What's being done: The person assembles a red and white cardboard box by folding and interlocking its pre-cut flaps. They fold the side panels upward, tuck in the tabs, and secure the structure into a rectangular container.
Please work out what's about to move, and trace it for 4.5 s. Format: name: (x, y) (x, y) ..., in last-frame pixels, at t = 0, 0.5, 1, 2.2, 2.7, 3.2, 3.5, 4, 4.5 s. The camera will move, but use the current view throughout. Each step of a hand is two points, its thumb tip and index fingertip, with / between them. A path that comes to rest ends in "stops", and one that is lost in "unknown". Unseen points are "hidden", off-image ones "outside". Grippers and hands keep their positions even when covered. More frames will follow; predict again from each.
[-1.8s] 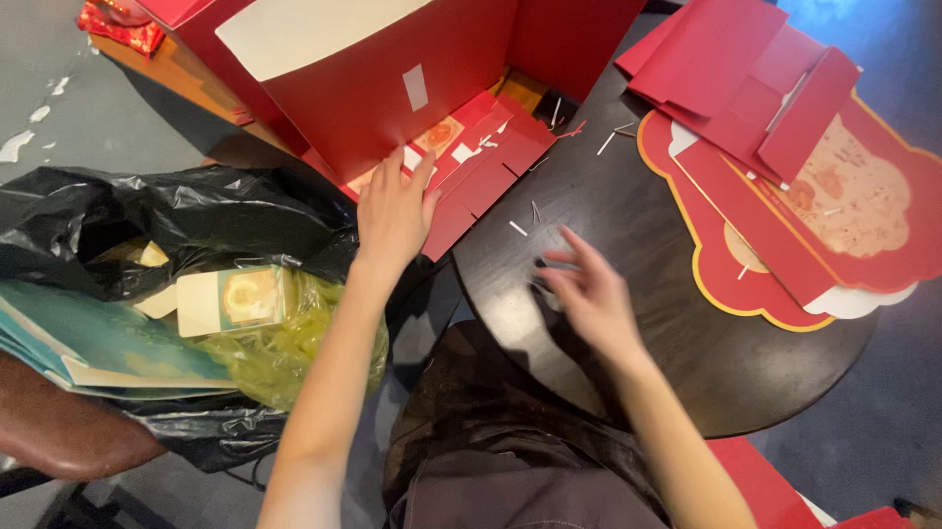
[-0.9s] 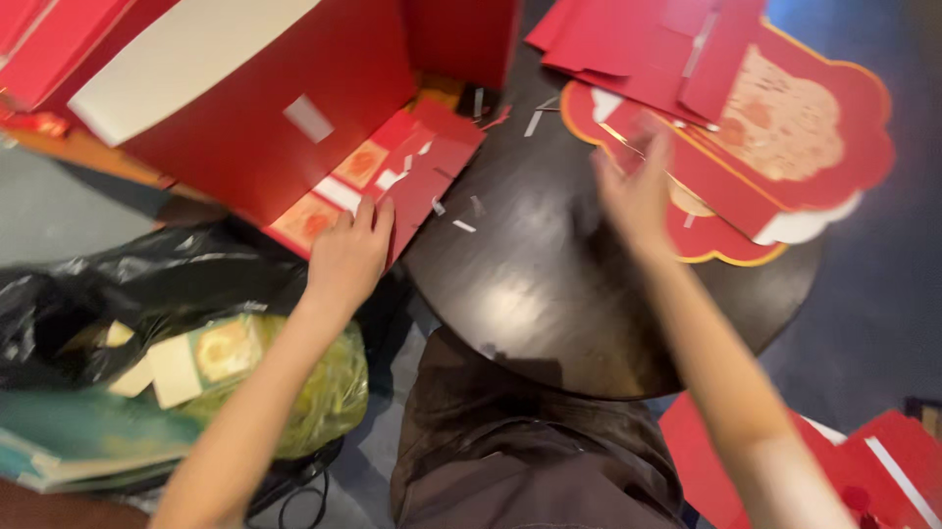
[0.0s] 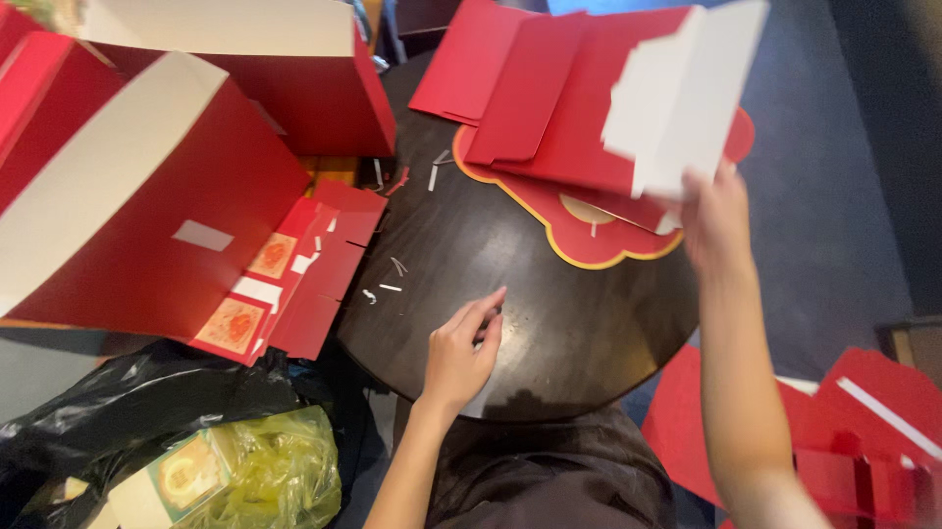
red and white cardboard box blank: (611, 100) (559, 260) (503, 275) (564, 291) (578, 312) (533, 326) (550, 325) (551, 309) (556, 279)
left hand: (501, 319)/(504, 289) (535, 325)/(540, 279) (451, 333)/(484, 275) (511, 341)/(517, 324) (483, 348)/(489, 339) (522, 248)/(512, 203) (498, 220)/(492, 183) (540, 322)/(535, 269) (459, 290)/(487, 268)
right hand: (689, 179)/(685, 148) (652, 353)/(702, 310) (567, 319)/(591, 310) (635, 294)/(649, 232) (677, 318)/(673, 287) (613, 365)/(596, 306) (663, 322)/(666, 302) (667, 317)/(705, 280) (684, 288)/(732, 235)

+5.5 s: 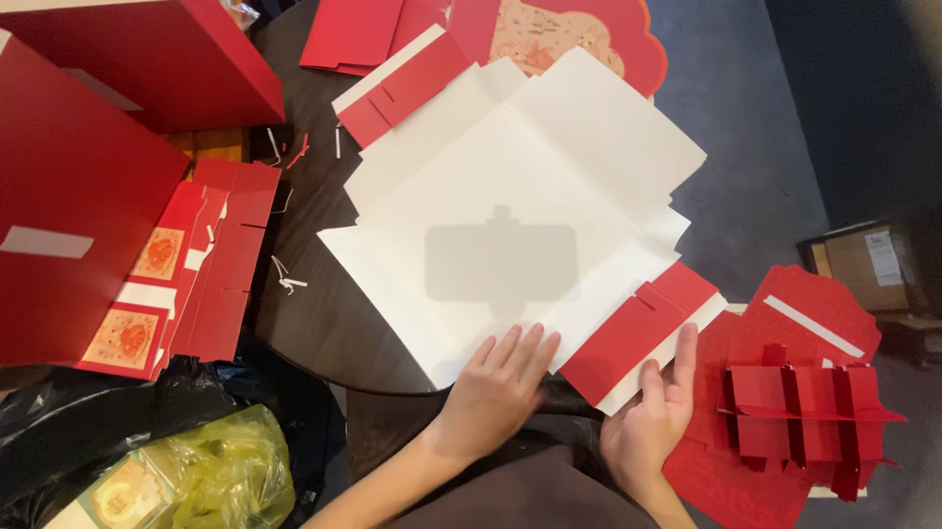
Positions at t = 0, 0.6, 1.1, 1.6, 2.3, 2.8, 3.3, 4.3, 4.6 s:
red and white cardboard box blank: (515, 213) (468, 192) (467, 203) (474, 216) (475, 209) (471, 207) (470, 213) (480, 219) (480, 218)
left hand: (539, 402)/(551, 341) (409, 303)/(403, 301) (422, 367)/(422, 356) (418, 353)/(412, 344) (409, 304)/(403, 244) (439, 313)/(429, 233) (448, 293)/(440, 255) (451, 352)/(451, 324) (448, 347)/(442, 288)
right hand: (648, 365)/(684, 325) (557, 296)/(556, 264) (555, 329)/(554, 321) (573, 329)/(561, 321) (592, 288)/(609, 261) (550, 298)/(514, 263) (529, 287)/(537, 273) (526, 353)/(518, 332) (525, 343)/(522, 283)

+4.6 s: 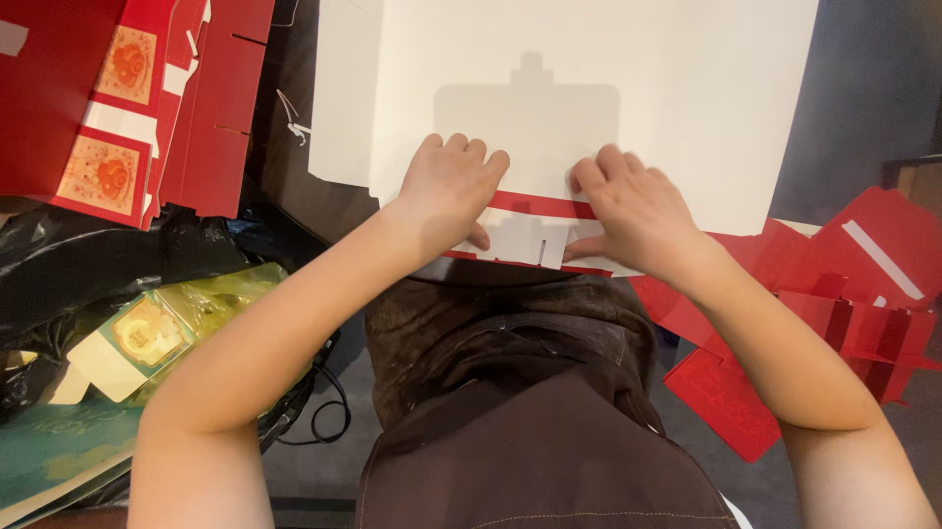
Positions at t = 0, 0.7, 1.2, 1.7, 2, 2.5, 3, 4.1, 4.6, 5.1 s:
red and white cardboard box blank: (548, 91) (562, 39) (571, 4) (572, 16) (568, 17) (568, 21) (572, 22) (571, 6) (574, 6) outside
left hand: (481, 248)/(484, 178) (512, 201)/(492, 166) (497, 234)/(518, 204) (513, 216)/(516, 193) (521, 171)/(499, 169) (510, 194)/(559, 108) (525, 221)/(554, 164) (539, 320)/(550, 371) (506, 193)/(546, 139) (518, 146)/(520, 137)
right hand: (571, 256)/(583, 185) (590, 215)/(591, 167) (603, 252)/(583, 213) (606, 216)/(589, 193) (596, 170)/(601, 173) (592, 199)/(579, 123) (585, 225)/(585, 137) (617, 264)/(643, 265) (581, 182)/(589, 130) (574, 151)/(591, 125)

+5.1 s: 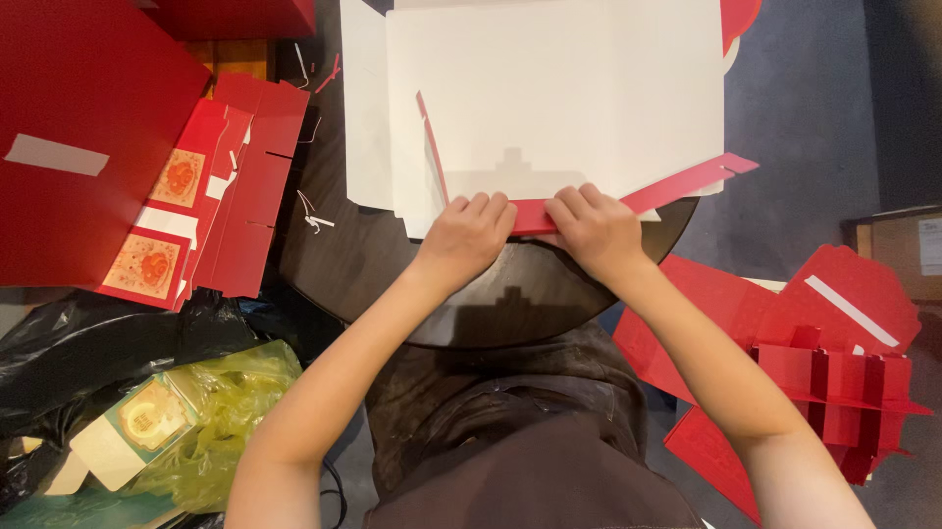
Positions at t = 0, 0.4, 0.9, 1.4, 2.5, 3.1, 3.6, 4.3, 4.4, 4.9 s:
red and white cardboard box blank: (527, 103) (532, 103) (524, 99) (530, 176) (527, 182) (538, 149) (513, 169) (511, 179) (510, 174) (516, 192)
left hand: (495, 225)/(496, 218) (526, 212)/(496, 190) (514, 210)/(496, 189) (479, 299)/(488, 296) (355, 22)/outside (453, 342)/(470, 262) (414, 307)/(360, 215) (280, 309)/(305, 251) (335, 342)/(307, 262) (485, 296)/(473, 309)
right hand: (543, 227)/(554, 206) (518, 199)/(561, 183) (515, 210)/(554, 177) (684, 287)/(688, 297) (567, 345)/(577, 331) (579, 352)/(592, 264) (570, 400)/(560, 275) (701, 300)/(673, 288) (746, 275)/(709, 275) (573, 305)/(575, 281)

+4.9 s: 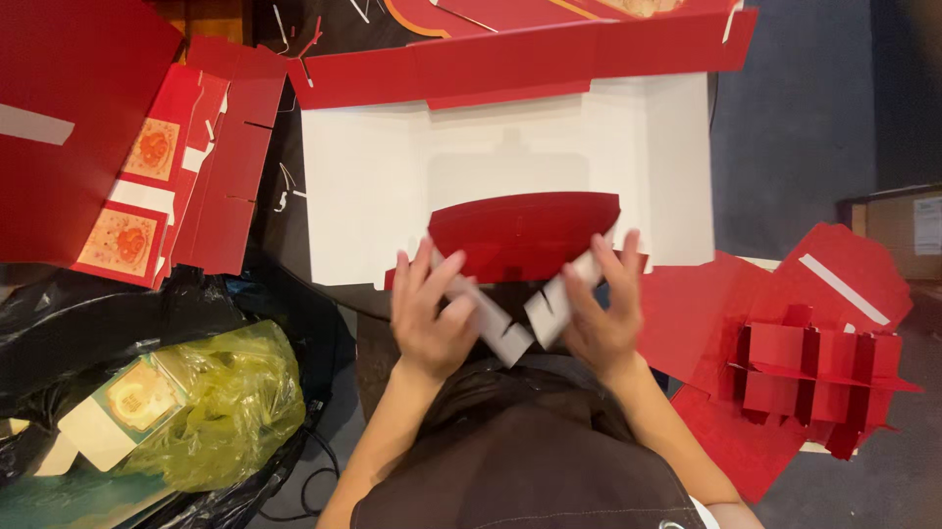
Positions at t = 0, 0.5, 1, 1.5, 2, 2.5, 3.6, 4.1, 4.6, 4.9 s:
red and white cardboard box blank: (509, 173) (523, 187) (510, 190) (512, 186) (511, 158) (505, 176) (490, 148) (498, 115) (490, 103) (498, 110)
left hand: (477, 283)/(464, 296) (491, 262)/(492, 221) (464, 266)/(457, 255) (459, 320)/(470, 227) (470, 315)/(457, 314) (480, 333)/(491, 300) (481, 320)/(496, 304) (476, 274)/(486, 247) (483, 254)/(495, 237) (487, 257)/(511, 240)
right hand: (567, 291)/(570, 267) (554, 278)/(573, 225) (595, 310)/(588, 247) (593, 257)/(585, 244) (601, 304)/(590, 284) (576, 322)/(563, 293) (599, 293)/(611, 307) (584, 274)/(550, 244) (574, 271)/(531, 233) (586, 251)/(531, 236)

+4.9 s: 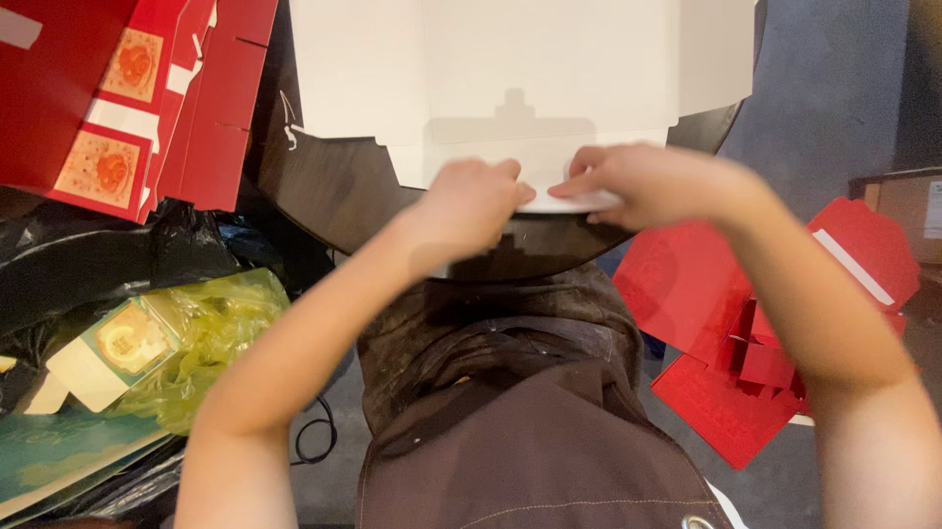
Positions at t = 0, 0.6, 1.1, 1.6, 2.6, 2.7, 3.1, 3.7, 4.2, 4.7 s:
red and white cardboard box blank: (523, 53) (526, 57) (521, 63) (521, 60) (520, 50) (520, 47) (533, 36) (554, 164) (536, 175) (541, 186)
left hand: (498, 217)/(524, 201) (503, 190)/(511, 159) (500, 192)/(525, 123) (507, 211)/(512, 168) (485, 183)/(519, 145) (480, 169)/(523, 133) (459, 152)/(522, 120) (458, 257)/(463, 231) (407, 115)/(427, 87) (473, 88)/(461, 77)
right hand: (603, 216)/(546, 197) (575, 179)/(591, 174) (571, 181)/(565, 98) (572, 202)/(557, 165) (595, 171)/(595, 131) (597, 161)/(596, 118) (575, 173)/(606, 104) (599, 332)/(566, 266) (628, 67)/outside (596, 46)/outside

